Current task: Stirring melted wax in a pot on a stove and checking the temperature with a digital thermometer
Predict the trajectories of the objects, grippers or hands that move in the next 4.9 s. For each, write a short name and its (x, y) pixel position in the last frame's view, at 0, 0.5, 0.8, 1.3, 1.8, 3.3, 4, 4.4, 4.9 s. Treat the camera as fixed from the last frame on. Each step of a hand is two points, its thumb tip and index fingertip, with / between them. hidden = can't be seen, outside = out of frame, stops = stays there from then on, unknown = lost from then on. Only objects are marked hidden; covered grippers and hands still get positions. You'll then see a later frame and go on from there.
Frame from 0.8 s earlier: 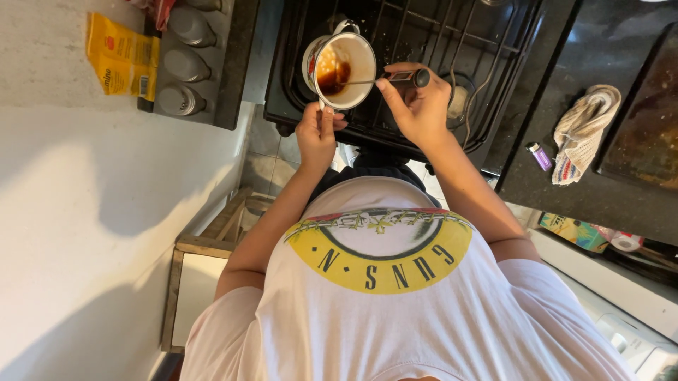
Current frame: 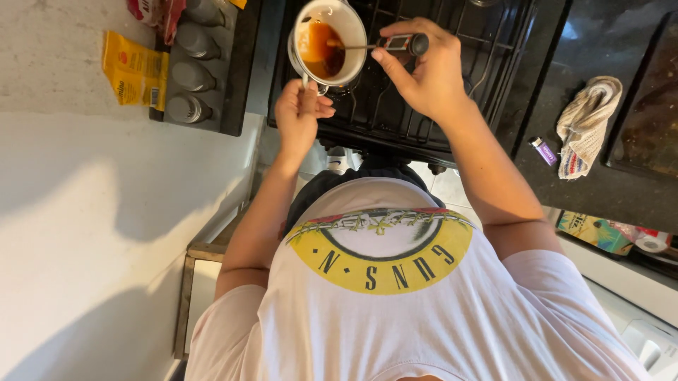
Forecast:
white enamel pot: (328, 43) (339, 68) (341, 71) stops
digital probe thermometer: (397, 43) (403, 80) (404, 93) (406, 102) (411, 97) (404, 98) (405, 99) (421, 110) (419, 109)
left hand: (313, 85)/(320, 91) (325, 105)/(328, 110) (329, 109)/(329, 111) (328, 107)/(330, 111) (329, 108)/(331, 110) (329, 107)/(331, 111) (328, 108)/(331, 111) (328, 104)/(332, 108) (328, 105)/(330, 113)
right hand: (374, 50)/(383, 36) (383, 84)/(390, 71) (386, 96)/(391, 81) (389, 101)/(393, 87) (394, 93)/(401, 83) (385, 98)/(391, 86) (388, 99)/(393, 87) (401, 108)/(408, 92) (400, 109)/(407, 97)

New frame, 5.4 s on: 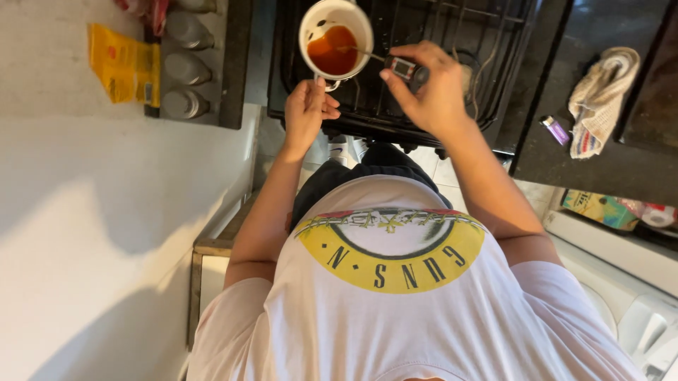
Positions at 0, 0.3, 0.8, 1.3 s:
digital probe thermometer: (400, 67) (409, 58) (438, 51) (428, 59)
left hand: (322, 80)/(329, 93) (262, 132)/(270, 141) (291, 130)/(288, 132) (330, 90)/(333, 88)
right hand: (384, 70)/(393, 54) (389, 62)/(397, 45) (411, 54)/(422, 38) (406, 62)/(414, 47)

